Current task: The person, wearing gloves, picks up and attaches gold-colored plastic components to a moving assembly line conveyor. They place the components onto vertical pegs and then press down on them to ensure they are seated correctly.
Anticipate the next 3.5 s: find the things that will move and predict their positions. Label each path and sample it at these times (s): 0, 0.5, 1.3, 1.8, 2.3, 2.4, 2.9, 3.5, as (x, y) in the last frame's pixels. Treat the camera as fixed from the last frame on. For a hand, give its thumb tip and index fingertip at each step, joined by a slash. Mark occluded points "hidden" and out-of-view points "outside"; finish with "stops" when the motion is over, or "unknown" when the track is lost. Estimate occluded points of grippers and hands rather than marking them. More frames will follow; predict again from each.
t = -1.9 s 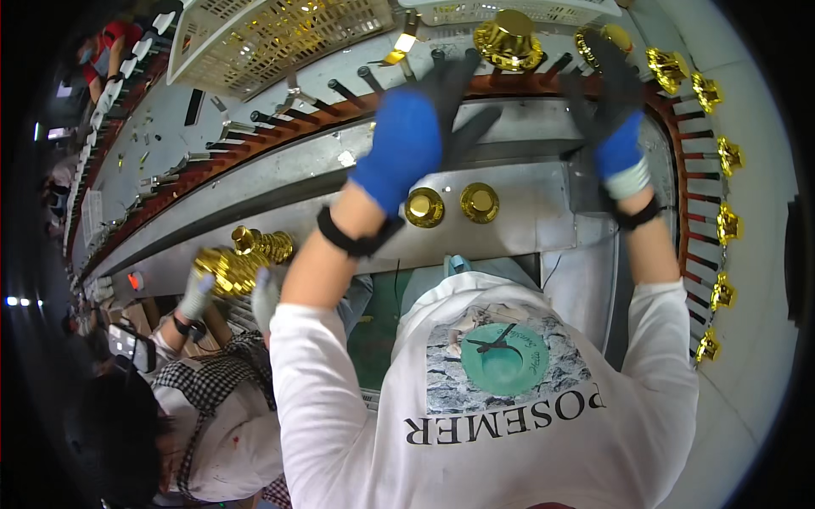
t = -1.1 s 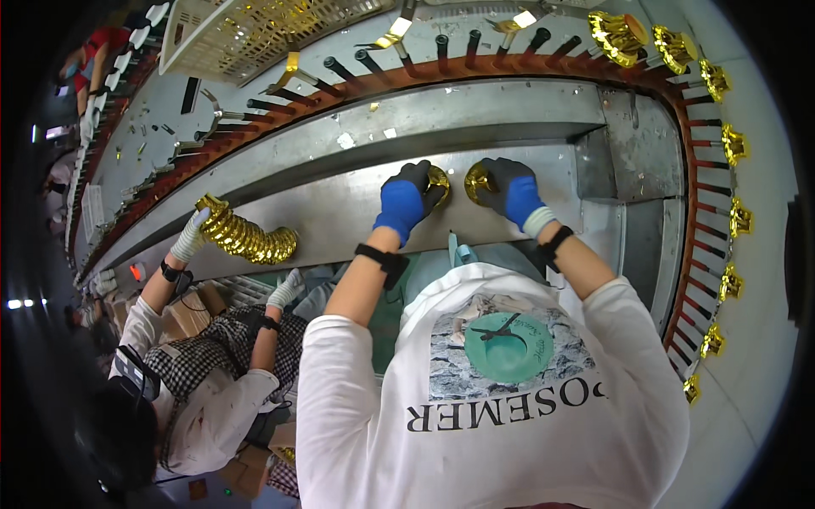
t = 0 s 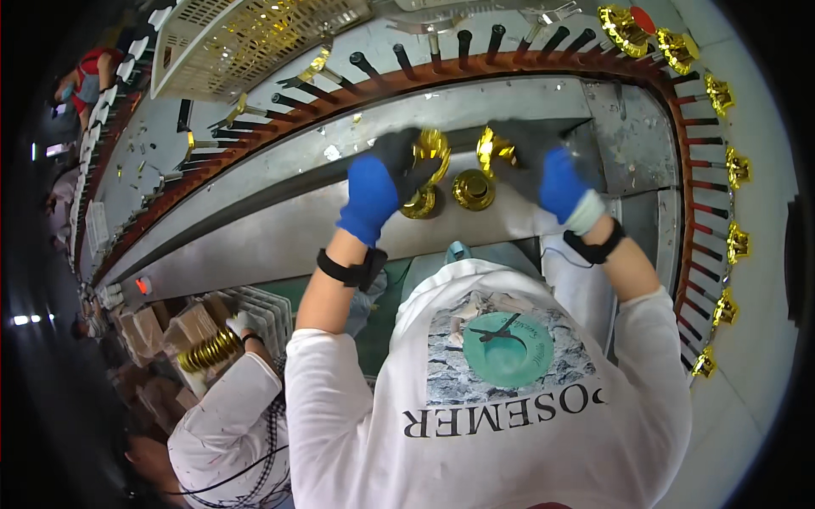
gold plastic cup: (428, 155) (420, 197) (414, 202) hidden hidden hidden hidden hidden
gold plastic cup: (497, 150) (478, 188) (474, 191) hidden hidden hidden hidden hidden
gold plastic cup: (625, 29) (625, 29) (440, 145) (416, 199) (417, 209) (417, 212) hidden hidden
gold plastic cup: (678, 50) (678, 50) (510, 141) (470, 192) (472, 200) (472, 200) hidden hidden
gold plastic cup: (718, 94) (718, 94) (718, 94) (718, 94) (570, 24) (544, 24) (408, 190) (417, 205)
gold plastic cup: (737, 167) (737, 167) (737, 167) (737, 167) (620, 30) (606, 28) (470, 180) (478, 188)
left hand: (438, 157)/(420, 127) (427, 187)/(406, 152) (446, 150)/(428, 119) (425, 194)/(408, 162) (572, 32)/outside (561, 33)/outside (412, 188)/(400, 157) (537, 92)/(527, 33)
right hand: (501, 155)/(498, 120) (491, 168)/(492, 139) (512, 149)/(513, 104) (475, 177)/(476, 138) (600, 12)/outside (602, 12)/outside (471, 182)/(466, 148) (626, 17)/outside

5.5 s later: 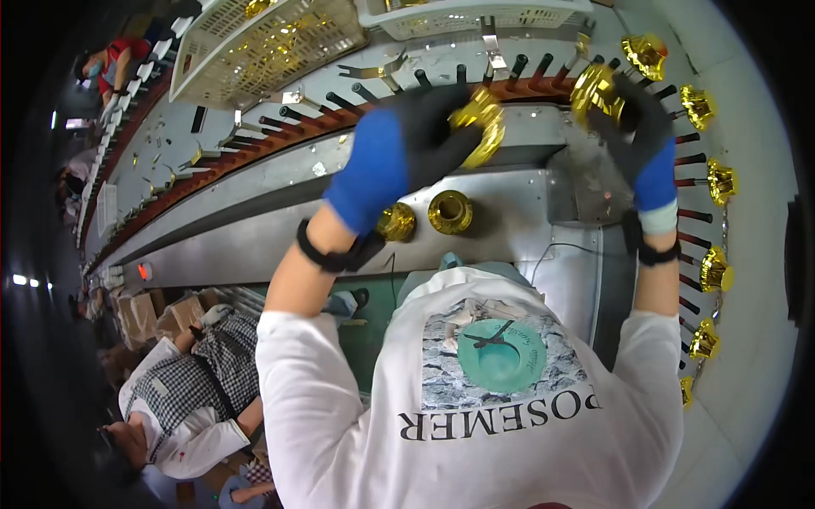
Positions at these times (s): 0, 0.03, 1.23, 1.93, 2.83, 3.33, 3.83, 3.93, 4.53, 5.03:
gold plastic cup: (478, 127) (447, 147) (323, 227) (243, 234) hidden hidden hidden hidden hidden hidden
gold plastic cup: (597, 98) (573, 117) (360, 218) (276, 221) hidden hidden hidden hidden hidden hidden
gold plastic cup: (644, 55) (644, 55) (644, 55) (644, 55) (287, 140) (393, 193) (365, 209) (365, 209) hidden hidden
gold plastic cup: (697, 104) (697, 104) (697, 104) (697, 104) (403, 167) (441, 190) (419, 206) (419, 206) hidden hidden
gold plastic cup: (721, 181) (721, 181) (721, 181) (721, 181) (721, 181) (721, 181) (344, 79) (340, 85) (394, 210) (369, 213)
gold plastic cup: (716, 268) (716, 268) (716, 268) (716, 268) (716, 268) (716, 268) (436, 60) (434, 70) (442, 203) (423, 206)
gold plastic cup: hidden hidden (556, 43) (556, 43) (556, 43) (556, 43) (556, 43) (556, 43) (556, 43) (362, 75)
gold plastic cup: hidden hidden hidden (535, 17) (535, 17) (535, 17) (535, 17) (535, 17) (535, 17) (447, 50)
left hand: (477, 118)/(465, 80) (446, 140)/(435, 105) (340, 224)/(323, 200) (257, 224)/(233, 211) (316, 148)/(292, 121) (403, 202)/(389, 175) (369, 73)/(352, 43) (360, 83)/(342, 57) (404, 212)/(388, 185) (416, 59)/(396, 28)
right hand: (583, 102)/(596, 69) (566, 127)/(576, 88) (365, 233)/(382, 190) (314, 219)/(315, 185) (414, 174)/(406, 142) (446, 196)/(445, 174) (437, 57)/(445, 24) (437, 71)/(442, 37) (443, 207)/(446, 189) (478, 40)/(489, 6)

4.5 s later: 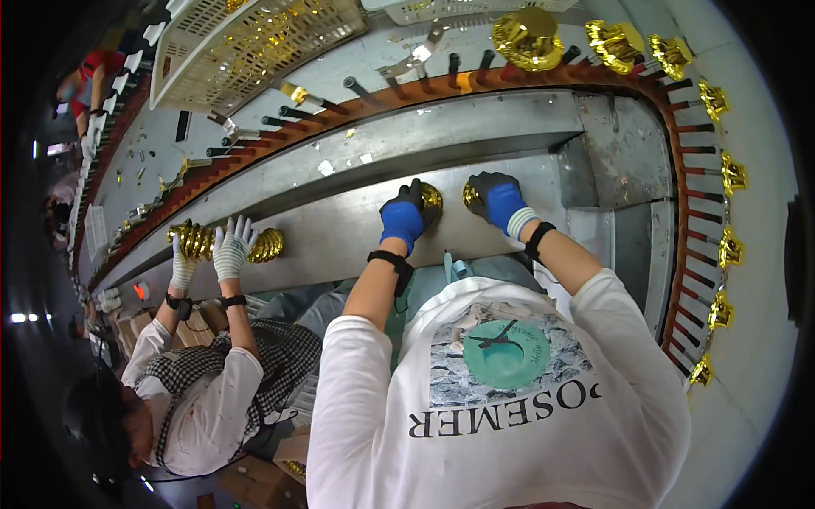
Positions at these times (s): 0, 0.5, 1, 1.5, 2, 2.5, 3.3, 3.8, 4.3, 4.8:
gold plastic cup: (527, 38) (470, 44) (425, 197) (426, 200) (426, 205) hidden hidden hidden hidden hidden
gold plastic cup: (614, 45) (539, 37) (485, 194) (487, 195) (487, 195) hidden hidden hidden hidden hidden
gold plastic cup: (670, 55) (670, 55) (670, 55) (670, 55) (477, 49) (426, 207) (434, 201) hidden hidden hidden
gold plastic cup: (712, 98) (712, 98) (712, 98) (712, 98) (562, 68) (478, 203) (494, 196) hidden hidden hidden
gold plastic cup: (732, 173) (732, 173) (732, 173) (732, 173) (732, 173) (732, 173) (521, 66) (438, 201) stops
gold plastic cup: (730, 248) (730, 248) (730, 248) (730, 248) (730, 248) (730, 248) (583, 62) (491, 196) (504, 198) (504, 198)
gold plastic cup: hidden (721, 149) (721, 149) (721, 149) (721, 149) (721, 149) (721, 149) (721, 149) (721, 149) (521, 117)
gold plastic cup: hidden hidden (729, 224) (729, 224) (729, 224) (729, 224) (729, 224) (729, 224) (729, 224) (586, 125)
left hand: (433, 205)/(415, 177) (478, 48)/(454, 14) (428, 197)/(413, 171) (471, 172)/(459, 132) (495, 72)/(475, 35) (432, 206)/(415, 178) (507, 54)/(491, 28) (432, 198)/(421, 176) (565, 81)/(557, 42) (489, 125)/(483, 87)
right hand: (475, 199)/(476, 180) (532, 35)/(542, 3) (489, 195)/(488, 174) (544, 109)/(555, 72) (552, 48)/(565, 20) (475, 207)/(475, 175) (564, 44)/(572, 21) (482, 198)/(481, 170) (626, 44)/(642, 31) (559, 131)/(568, 96)

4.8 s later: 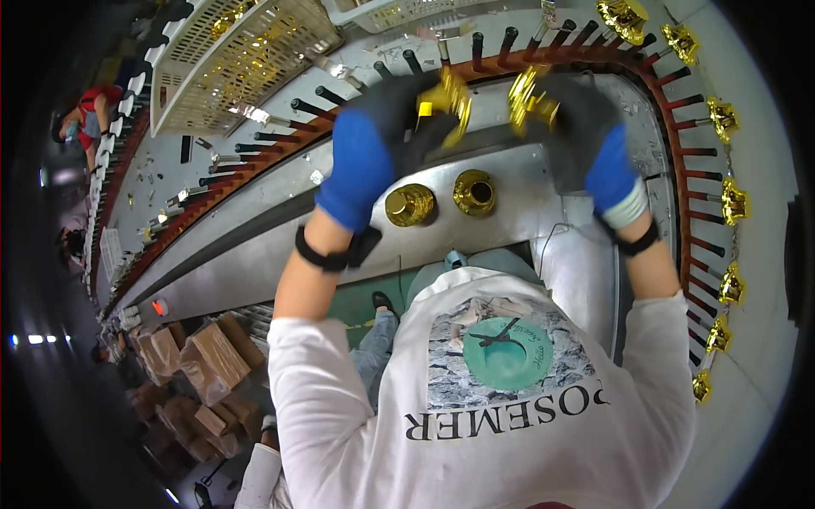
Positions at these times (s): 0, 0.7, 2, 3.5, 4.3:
gold plastic cup: (444, 107) (415, 211) hidden hidden hidden
gold plastic cup: (532, 102) (475, 192) hidden hidden hidden
gold plastic cup: (623, 18) (623, 18) (399, 207) (229, 283) hidden
gold plastic cup: (681, 43) (681, 43) (475, 197) (263, 262) hidden
gold plastic cup: hidden hidden (594, 17) (594, 17) (415, 207)
gold plastic cup: hidden hidden (659, 33) (659, 33) (455, 142)
left hand: (450, 120)/(438, 82) (447, 163)/(434, 121) (408, 210)/(375, 176) (275, 236)/(232, 207) (413, 209)/(403, 184)
right hand: (529, 115)/(532, 76) (547, 97)/(564, 61) (477, 209)/(483, 161) (358, 176)/(342, 144) (457, 162)/(448, 133)

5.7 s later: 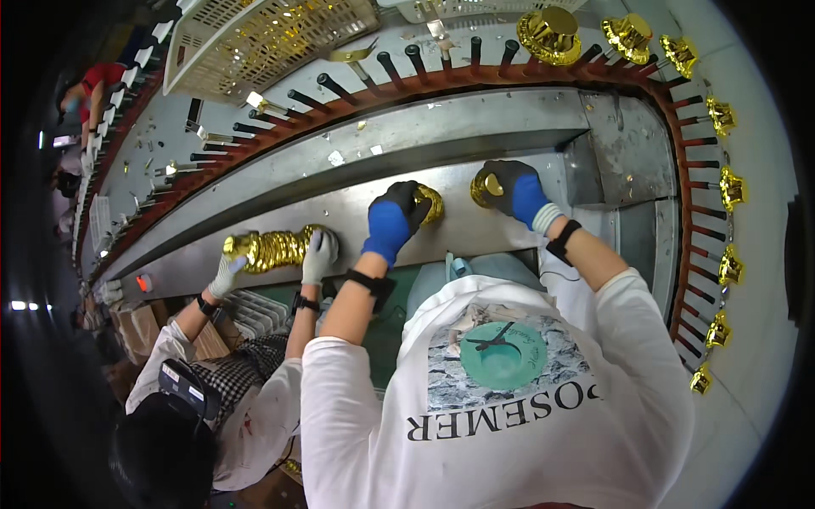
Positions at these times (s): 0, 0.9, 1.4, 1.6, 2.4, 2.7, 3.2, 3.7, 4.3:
gold plastic cup: (550, 34) (432, 50) (422, 203) (425, 196) (420, 204) hidden hidden hidden hidden
gold plastic cup: (628, 37) (517, 39) (477, 191) (477, 190) (475, 193) hidden hidden hidden hidden
gold plastic cup: (679, 55) (679, 55) (679, 55) (679, 55) (441, 135) (416, 194) (420, 205) (420, 205) hidden
gold plastic cup: (719, 116) (719, 116) (719, 116) (719, 116) (524, 117) (470, 183) (481, 194) (481, 194) hidden
gold plastic cup: (731, 188) (731, 188) (731, 188) (731, 188) (731, 188) (731, 188) (731, 188) (448, 149) hidden
gold plastic cup: (730, 266) (730, 266) (730, 266) (730, 266) (730, 266) (730, 266) (730, 266) (539, 137) (483, 190)
left hand: (427, 198)/(415, 179) (441, 52)/(424, 23) (429, 204)/(415, 180) (431, 201)/(412, 169) (449, 148)/(438, 115) (423, 193)/(409, 169) (549, 61)/(537, 18) (454, 156)/(444, 120) (456, 177)/(442, 132)
right hand: (485, 187)/(483, 161) (519, 36)/(514, 10) (475, 197)/(471, 171) (477, 191)/(475, 158) (521, 124)/(522, 86) (467, 184)/(466, 155) (620, 25)/(635, 8) (538, 145)/(550, 109) (540, 134)/(548, 98)

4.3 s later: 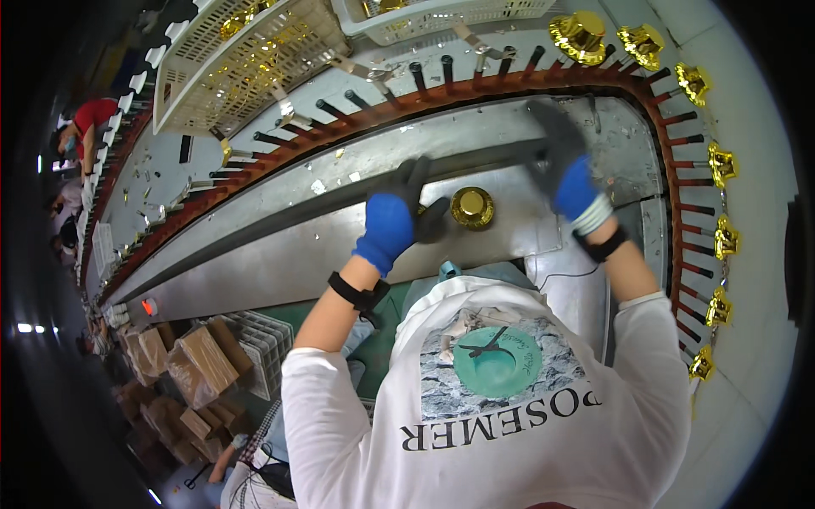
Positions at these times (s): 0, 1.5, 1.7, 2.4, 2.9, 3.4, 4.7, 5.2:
gold plastic cup: (691, 83) (691, 83) (573, 37) (400, 221) (416, 228) (416, 228) hidden hidden
gold plastic cup: (721, 164) (721, 164) (619, 38) (462, 204) (478, 206) (478, 206) hidden hidden
gold plastic cup: (726, 238) (726, 238) (726, 238) (726, 238) (726, 238) (555, 52) (378, 231) (287, 252)
gold plastic cup: (718, 307) (718, 307) (718, 307) (718, 307) (718, 307) (615, 57) (440, 216) (329, 237)
left hand: (443, 196)/(425, 153) (508, 152)/(501, 97) (593, 40)/(576, 12) (405, 218)/(390, 190) (516, 150)/(513, 87) (559, 68)/(553, 36) (341, 221)/(370, 222) (258, 242)/(288, 235)
right hand: (523, 145)/(528, 108) (595, 71)/(610, 41) (613, 23)/(624, 9) (462, 204)/(461, 169) (624, 43)/(647, 17) (610, 45)/(615, 20) (436, 243)/(428, 189) (315, 251)/(302, 227)

